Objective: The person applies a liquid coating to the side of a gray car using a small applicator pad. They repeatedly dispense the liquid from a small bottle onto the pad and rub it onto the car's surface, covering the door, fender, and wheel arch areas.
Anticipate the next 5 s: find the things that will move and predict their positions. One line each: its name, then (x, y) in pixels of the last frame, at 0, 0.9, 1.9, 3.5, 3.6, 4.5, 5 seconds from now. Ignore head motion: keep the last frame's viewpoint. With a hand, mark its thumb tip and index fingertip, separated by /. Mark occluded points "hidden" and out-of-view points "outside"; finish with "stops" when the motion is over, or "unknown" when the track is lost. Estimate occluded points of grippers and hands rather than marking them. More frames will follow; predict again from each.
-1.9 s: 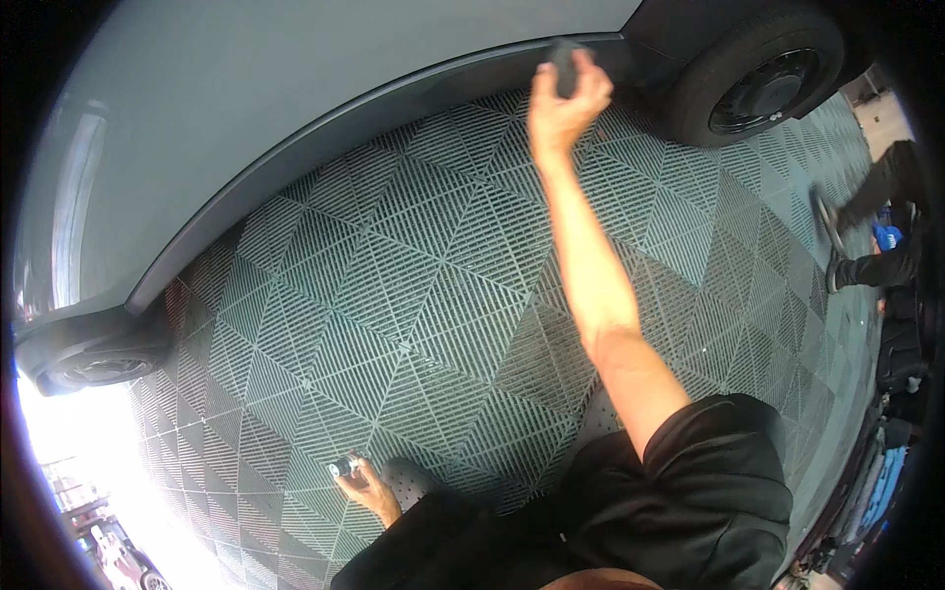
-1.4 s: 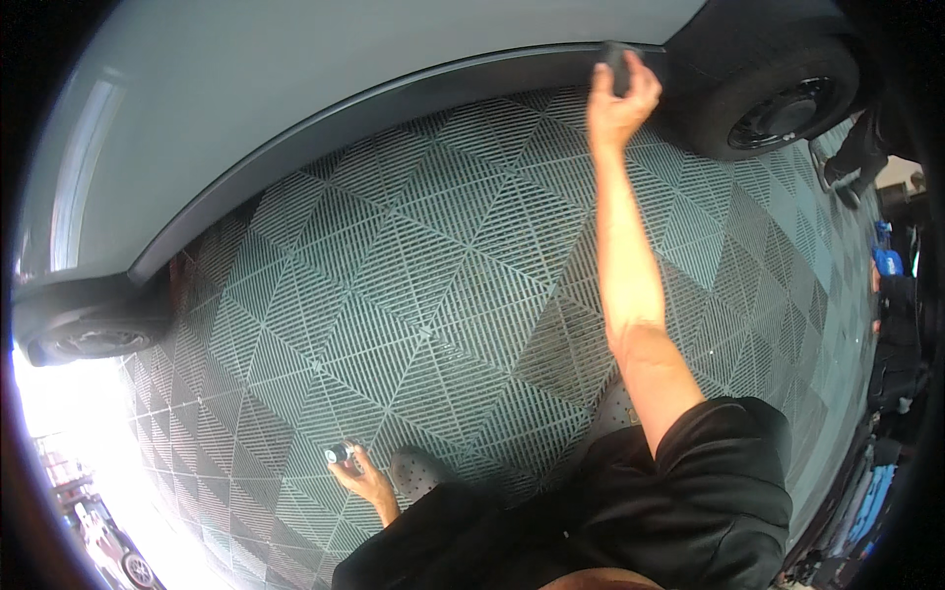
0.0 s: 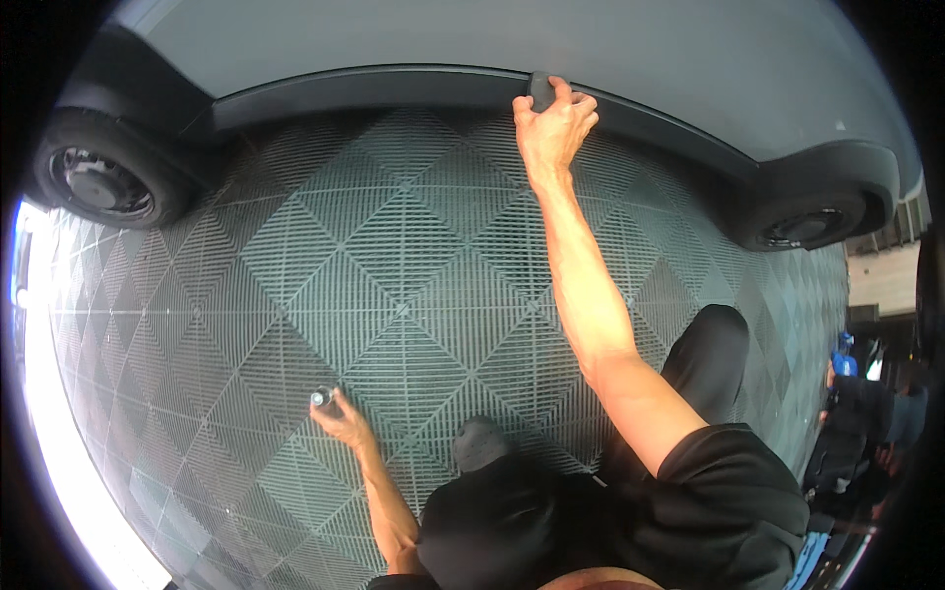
black applicator pad with white face: (542, 91) (306, 85) (657, 129) hidden hidden hidden (246, 115)
small coating bottle: (325, 400) (339, 397) (330, 399) (340, 377) (336, 394) (333, 381) (340, 383)
right hand: (523, 101)/(551, 81) (298, 101)/(318, 69) (631, 119)/(659, 118) (268, 117)/(262, 120) (261, 128)/(257, 129) (500, 104)/(492, 96) (250, 112)/(245, 115)

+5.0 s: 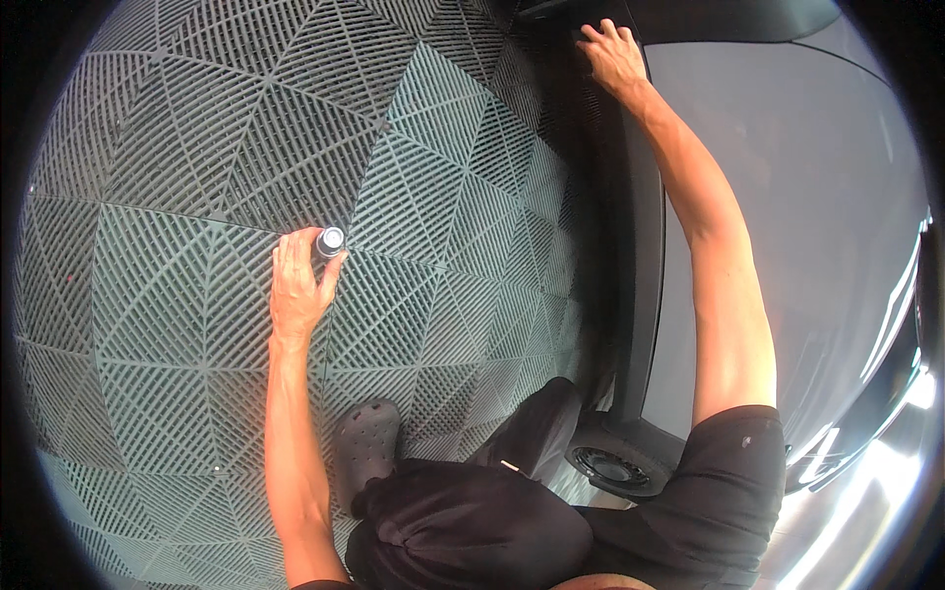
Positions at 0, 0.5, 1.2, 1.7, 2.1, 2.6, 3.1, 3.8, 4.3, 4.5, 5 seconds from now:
black applicator pad with white face: (588, 49) (585, 38) hidden hidden hidden (632, 335) (621, 394) (595, 391) (593, 404) (599, 401) (581, 378)
small coating bottle: (328, 245) (331, 245) (330, 247) (304, 225) (280, 214) (406, 352) (437, 352) (701, 435) (674, 460) (658, 436) (648, 411)
left hand: (339, 253)/(320, 232) (343, 254)/(323, 232) (341, 255)/(321, 233) (322, 238)/(298, 213) (301, 230)/(280, 213) (413, 363)/(409, 342) (439, 359)/(437, 330) (697, 440)/(705, 411) (665, 471)/(684, 442) (645, 444)/(656, 429) (637, 421)/(647, 409)
right hand: (594, 55)/(586, 46) (592, 50)/(586, 40) (589, 90)/(592, 86) (609, 283)/(611, 278) (602, 382)/(604, 377) (614, 340)/(635, 337) (612, 391)/(624, 397) (596, 400)/(594, 391) (599, 409)/(588, 405) (602, 406)/(596, 402) (581, 389)/(579, 377)

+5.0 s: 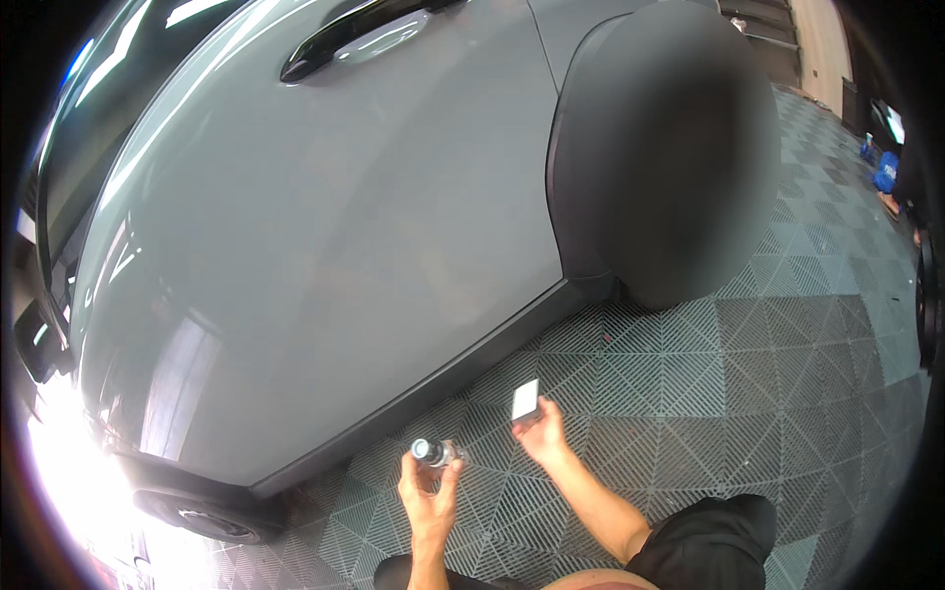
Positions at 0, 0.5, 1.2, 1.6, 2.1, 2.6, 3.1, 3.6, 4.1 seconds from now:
black applicator pad with white face: (526, 401) (451, 345) (476, 308) (507, 276) (535, 296) (519, 337) (659, 144) hidden hidden
small coating bottle: (434, 453) (376, 425) (362, 251) (412, 185) (484, 236) (425, 312) (358, 401) outside hidden
left hand: (457, 460)/(437, 449) (402, 430)/(375, 418) (343, 282)/(332, 220) (361, 215)/(408, 147) (433, 254)/(479, 188) (410, 346)/(405, 294) (390, 422)/(362, 381) unknown
right hand: (542, 395)/(528, 398) (475, 340)/(457, 338) (514, 276)/(456, 302) (552, 242)/(480, 268) (570, 258)/(505, 285) (562, 309)/(504, 331) (707, 150)/(630, 134) unknown

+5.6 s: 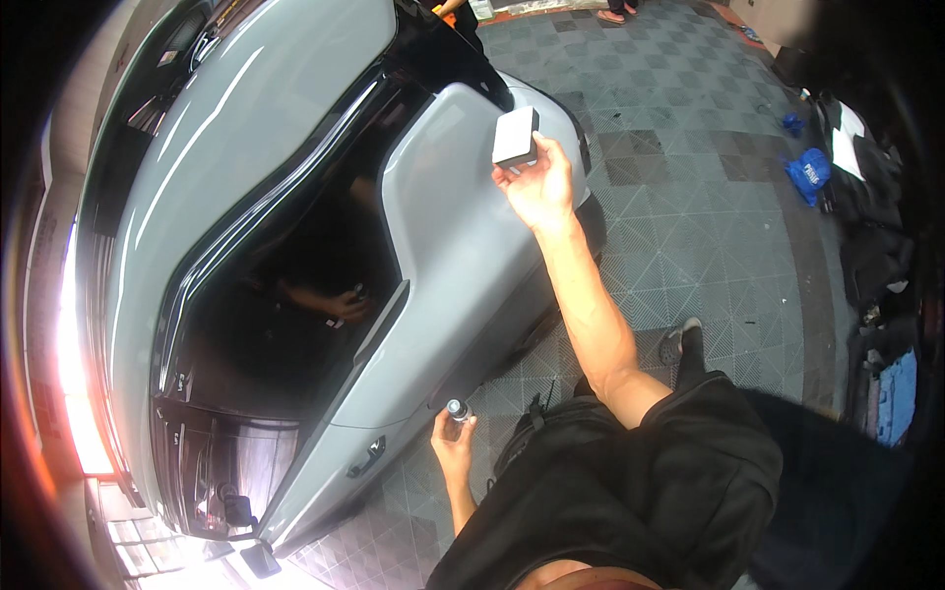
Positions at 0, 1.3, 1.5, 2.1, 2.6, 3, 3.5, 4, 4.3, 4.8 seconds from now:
black applicator pad with white face: (515, 137) (435, 156) (428, 166) (436, 218) (437, 239) (429, 171) (495, 99) (514, 121) (529, 129) (484, 118)
small coating bottle: (459, 412) (455, 413) (457, 414) (446, 424) (439, 427) (441, 422) (451, 412) (469, 407) (469, 406) (463, 432)
left hand: (473, 418)/(458, 405) (469, 418)/(452, 408) (469, 421)/(454, 410) (459, 430)/(444, 419) (451, 434)/(436, 423) (454, 426)/(439, 416) (465, 418)/(449, 408) (483, 414)/(466, 404) (483, 412)/(467, 401) (476, 438)/(460, 428)
right hand: (541, 133)/(520, 131) (439, 177)/(423, 146) (439, 186)/(414, 159) (453, 234)/(420, 223) (454, 251)/(425, 242) (436, 192)/(417, 165) (499, 118)/(498, 86) (516, 137)/(509, 109) (530, 142)/(528, 116) (480, 137)/(489, 106)

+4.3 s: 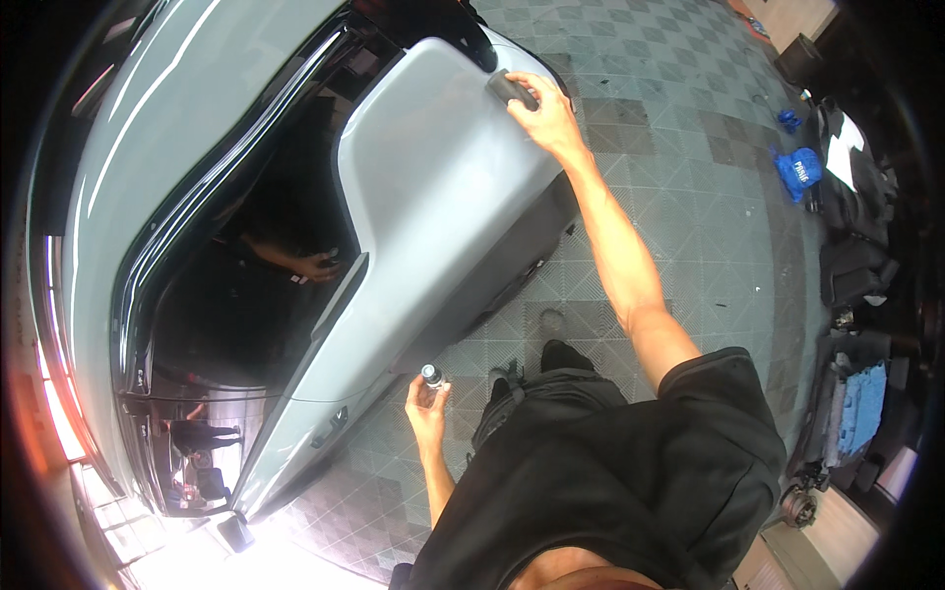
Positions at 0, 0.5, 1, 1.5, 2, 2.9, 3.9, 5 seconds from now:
black applicator pad with white face: (512, 90) (462, 76) (387, 182) (460, 132) (529, 76) (487, 160) (507, 68) (547, 94)
small coating bottle: (433, 378) (426, 404) (401, 420) (398, 413) (408, 403) (414, 373) (497, 327) (477, 354)
left hand: (447, 385)/(430, 372) (440, 411)/(423, 400) (413, 428)/(398, 416) (411, 420)/(397, 409) (422, 412)/(407, 399) (427, 383)/(414, 368) (515, 331)/(491, 319) (490, 366)/(474, 347)
right hand: (512, 104)/(512, 76) (456, 96)/(469, 62) (392, 203)/(391, 170) (458, 150)/(463, 120) (527, 89)/(534, 66) (487, 179)/(489, 151) (520, 79)/(498, 62) (551, 109)/(540, 85)

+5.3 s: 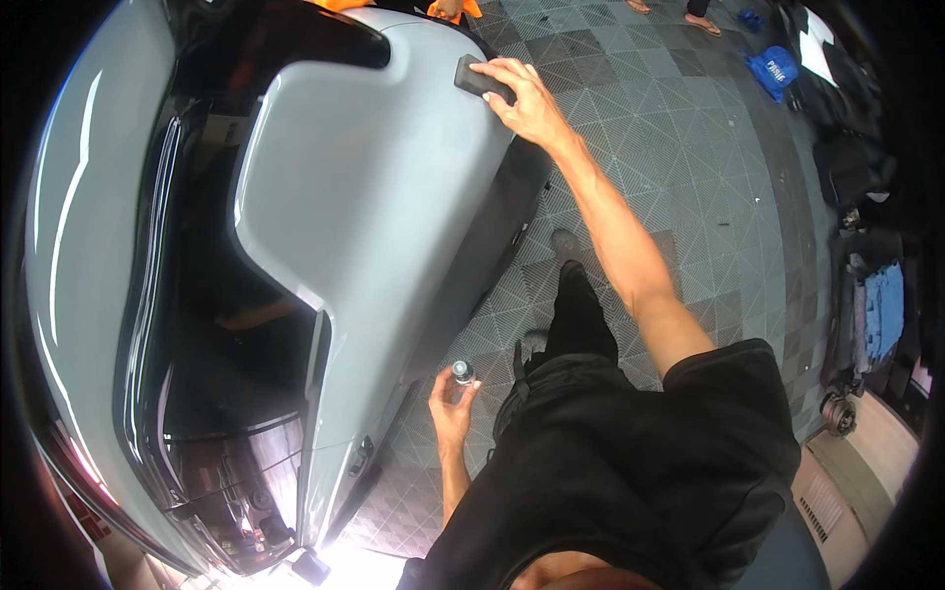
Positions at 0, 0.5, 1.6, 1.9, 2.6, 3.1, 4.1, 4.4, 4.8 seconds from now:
black applicator pad with white face: (481, 80) (414, 207) (312, 137) (321, 222) (432, 82) (415, 34) (455, 113) (387, 248) (411, 135)
small coating bottle: (462, 373) (462, 358) (462, 390) (457, 390) (463, 372) (451, 358) (468, 404) (468, 396) (487, 398)
left hand: (478, 382)/(461, 367) (478, 368)/(457, 351) (479, 394)/(458, 383) (474, 396)/(455, 386) (478, 377)/(459, 365) (470, 366)/(453, 353) (482, 410)/(466, 397) (483, 403)/(467, 388) (502, 398)/(485, 388)
right hand: (487, 98)/(474, 70) (428, 222)/(409, 198) (323, 161)/(303, 128) (344, 235)/(313, 227) (439, 100)/(425, 72) (419, 51)/(396, 35) (460, 135)/(453, 104) (400, 265)/(386, 240) (432, 152)/(412, 128)

